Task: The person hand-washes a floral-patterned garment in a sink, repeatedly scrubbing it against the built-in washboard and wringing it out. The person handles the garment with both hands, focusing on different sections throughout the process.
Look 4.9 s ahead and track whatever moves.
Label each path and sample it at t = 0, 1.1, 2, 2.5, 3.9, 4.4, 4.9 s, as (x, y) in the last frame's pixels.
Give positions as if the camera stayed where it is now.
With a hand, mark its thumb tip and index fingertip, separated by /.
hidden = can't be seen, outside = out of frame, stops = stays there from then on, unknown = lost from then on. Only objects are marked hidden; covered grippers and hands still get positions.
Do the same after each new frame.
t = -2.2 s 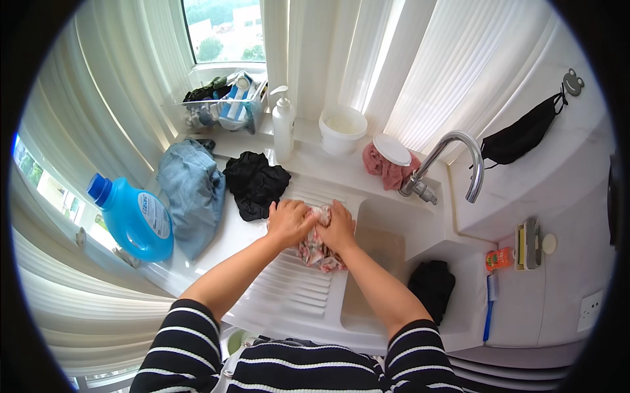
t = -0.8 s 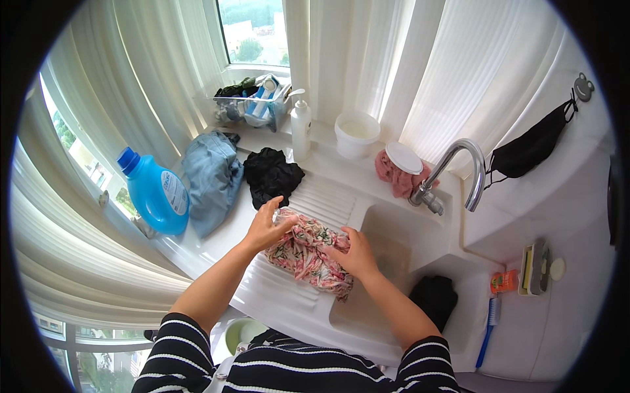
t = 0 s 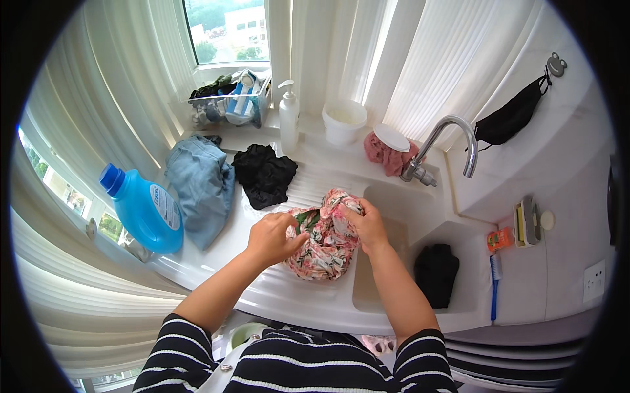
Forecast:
pink floral garment: (323, 239) (315, 228) (313, 242) (316, 243) (317, 251) (315, 245) (314, 239)
left hand: (307, 239)/(293, 222) (307, 254)/(309, 231) (320, 247)/(310, 225) (324, 230)/(317, 223) (314, 262)/(309, 249) (312, 257)/(305, 251) (311, 245)/(303, 240)
right hand: (342, 205)/(342, 202) (334, 227)/(343, 205) (313, 251)/(319, 231) (318, 258)/(318, 239) (321, 279)/(320, 260) (316, 268)/(318, 242) (319, 253)/(321, 248)

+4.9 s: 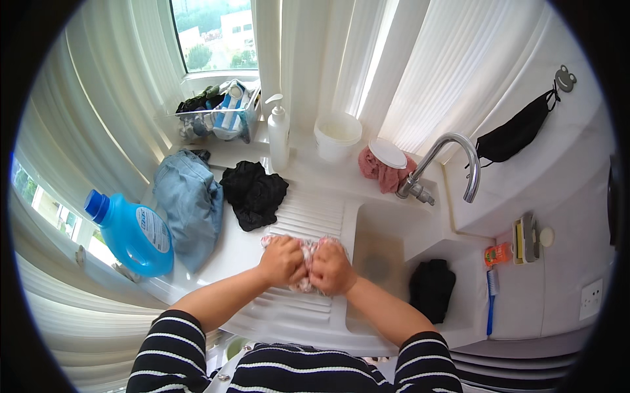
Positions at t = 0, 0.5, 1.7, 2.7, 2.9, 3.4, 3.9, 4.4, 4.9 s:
pink floral garment: (307, 260) (306, 265) (309, 236) (314, 232) (311, 272) (315, 263) (311, 260) (314, 251) (311, 259)
left hand: (304, 266)/(296, 261) (310, 259)/(301, 254) (308, 214)/(293, 212) (308, 204)/(301, 203) (303, 272)/(297, 265) (310, 267)/(305, 257) (307, 251)/(303, 236) (310, 252)/(305, 238) (313, 257)/(307, 240)
right hand: (312, 274)/(314, 269) (311, 269)/(311, 255) (311, 227)/(325, 211) (316, 222)/(328, 203) (319, 284)/(324, 271) (319, 283)/(324, 264) (317, 271)/(325, 258) (311, 272)/(318, 247) (313, 283)/(312, 258)

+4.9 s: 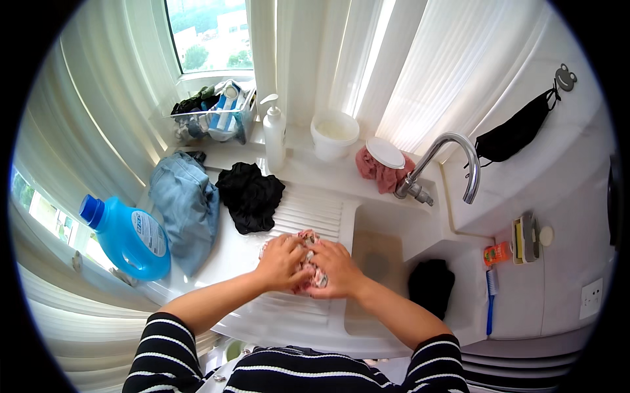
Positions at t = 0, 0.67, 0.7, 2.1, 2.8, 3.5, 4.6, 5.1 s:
pink floral garment: (308, 261) (308, 267) (307, 266) (314, 262) (309, 260) (315, 239) (314, 231) (314, 232)
left hand: (310, 259)/(304, 242) (307, 272)/(297, 270) (308, 266)/(298, 264) (309, 265)/(294, 259) (311, 277)/(303, 269) (318, 221)/(309, 211) (318, 208)/(306, 203) (317, 217)/(307, 208)
right hand: (311, 286)/(310, 260) (310, 286)/(317, 277) (308, 279)/(316, 270) (321, 275)/(317, 260) (306, 285)/(310, 269) (315, 242)/(322, 223) (316, 219)/(330, 201) (311, 236)/(323, 214)

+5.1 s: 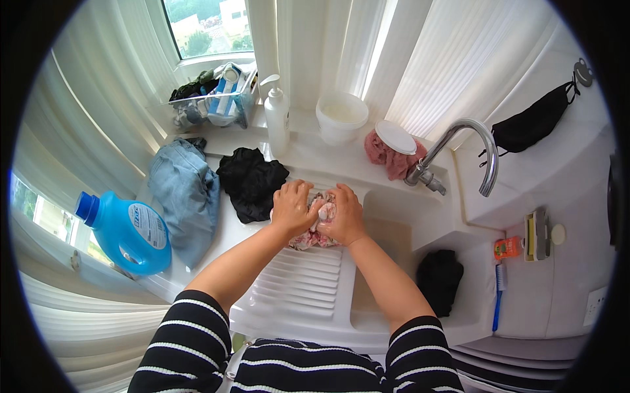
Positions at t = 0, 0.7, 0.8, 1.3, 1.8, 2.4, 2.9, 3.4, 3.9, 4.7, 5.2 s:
pink floral garment: (318, 221) (316, 244) (310, 263) (314, 262) (316, 249) (312, 256) (321, 240) (319, 221) (319, 223) (318, 249) (347, 251)
left hand: (321, 205)/(310, 196) (318, 245)/(310, 221) (310, 284)/(307, 258) (307, 272)/(299, 252) (312, 256)/(299, 243) (314, 276)/(305, 248) (324, 255)/(312, 229) (324, 238)/(308, 213) (325, 227)/(316, 198) (318, 227)/(311, 233) (286, 204)/(299, 221)
right hand: (315, 225)/(327, 202) (318, 268)/(319, 228) (313, 291)/(314, 259) (323, 286)/(324, 252) (319, 268)/(319, 238) (316, 289)/(324, 261) (318, 273)/(325, 240) (315, 253)/(325, 218) (312, 240)/(325, 207) (313, 257)/(323, 237) (418, 237)/(404, 238)

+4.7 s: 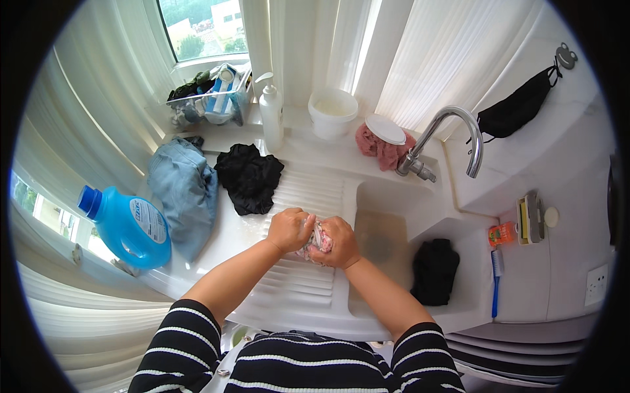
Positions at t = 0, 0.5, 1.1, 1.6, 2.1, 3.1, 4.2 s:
pink floral garment: (315, 239) (344, 241) (383, 264) (379, 240) (400, 258) (399, 222) (371, 214)
left hand: (314, 217)/(308, 224) (283, 195)/(295, 213) (373, 229)/(370, 218) (369, 244)/(365, 235) (372, 263)/(375, 231) (395, 219)/(399, 206) (362, 191)/(366, 190)
right hand: (310, 247)/(319, 227) (412, 226)/(399, 228) (391, 277)/(400, 264) (352, 275)/(360, 247) (416, 250)/(408, 237) (425, 223)/(401, 209) (392, 195)/(374, 181)

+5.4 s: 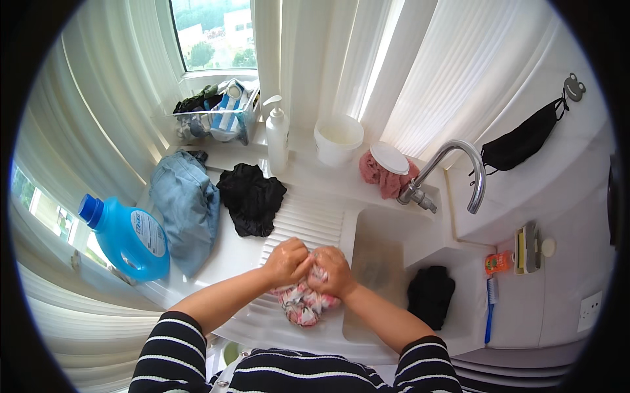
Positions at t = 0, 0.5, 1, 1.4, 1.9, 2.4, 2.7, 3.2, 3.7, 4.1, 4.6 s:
pink floral garment: (306, 290) (306, 279) (308, 264) (303, 278) (302, 279) (302, 279) (302, 277) (302, 270) (303, 268) (306, 245) (304, 239)
left hand: (314, 260)/(301, 260) (313, 246)/(304, 245) (318, 230)/(308, 230) (310, 269)/(298, 263) (301, 284)/(291, 276) (307, 271)/(293, 270) (312, 262)/(302, 257) (311, 256)/(299, 249) (316, 257)/(302, 254) (309, 213)/(294, 207) (307, 221)/(291, 224)
right hand: (309, 275)/(314, 262) (312, 256)/(317, 246) (316, 238)/(324, 228) (309, 279)/(316, 269) (305, 290)/(313, 285) (307, 285)/(315, 278) (308, 271)/(314, 258) (310, 267)/(317, 257) (311, 268)/(318, 254) (312, 235)/(325, 221) (310, 238)/(324, 222)

